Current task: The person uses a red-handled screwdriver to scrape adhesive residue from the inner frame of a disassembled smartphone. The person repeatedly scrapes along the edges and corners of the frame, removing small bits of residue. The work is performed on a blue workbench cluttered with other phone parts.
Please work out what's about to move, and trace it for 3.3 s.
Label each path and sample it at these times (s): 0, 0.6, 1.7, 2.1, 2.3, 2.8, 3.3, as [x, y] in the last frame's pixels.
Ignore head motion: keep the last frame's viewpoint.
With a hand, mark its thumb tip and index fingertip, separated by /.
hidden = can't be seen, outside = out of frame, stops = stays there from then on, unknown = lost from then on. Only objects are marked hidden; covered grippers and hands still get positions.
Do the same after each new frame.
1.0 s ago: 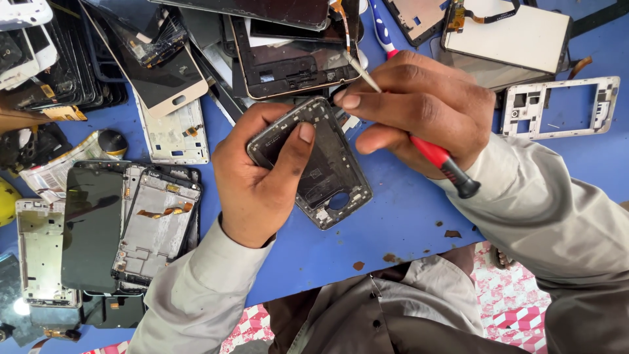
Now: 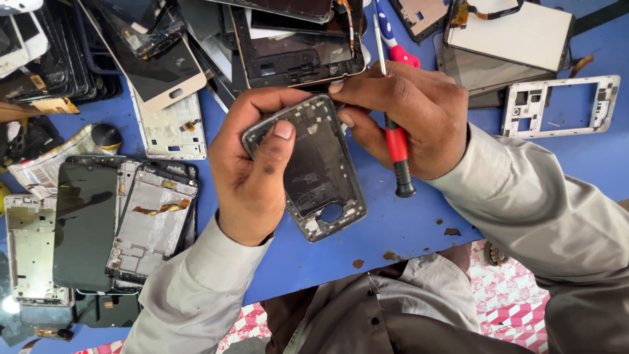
dark gray smartphone frame with round camera hole: [309, 167] [313, 169] [341, 169] [317, 185] [319, 191] [320, 220] [344, 236]
red-handled screwdriver: [394, 130] [397, 132] [379, 149] [433, 120] [467, 119] [430, 233] [387, 217]
left hand: [288, 123]/[299, 110] [298, 124]/[305, 108] [333, 154]/[326, 91] [288, 127]/[303, 107] [294, 133]/[307, 115] [244, 215]/[227, 191] [287, 238]/[275, 221]
right hand: [338, 109]/[345, 88] [338, 113]/[350, 89] [345, 109]/[364, 103] [389, 60]/[405, 65] [431, 49]/[445, 43] [367, 213]/[379, 202] [346, 214]/[355, 203]

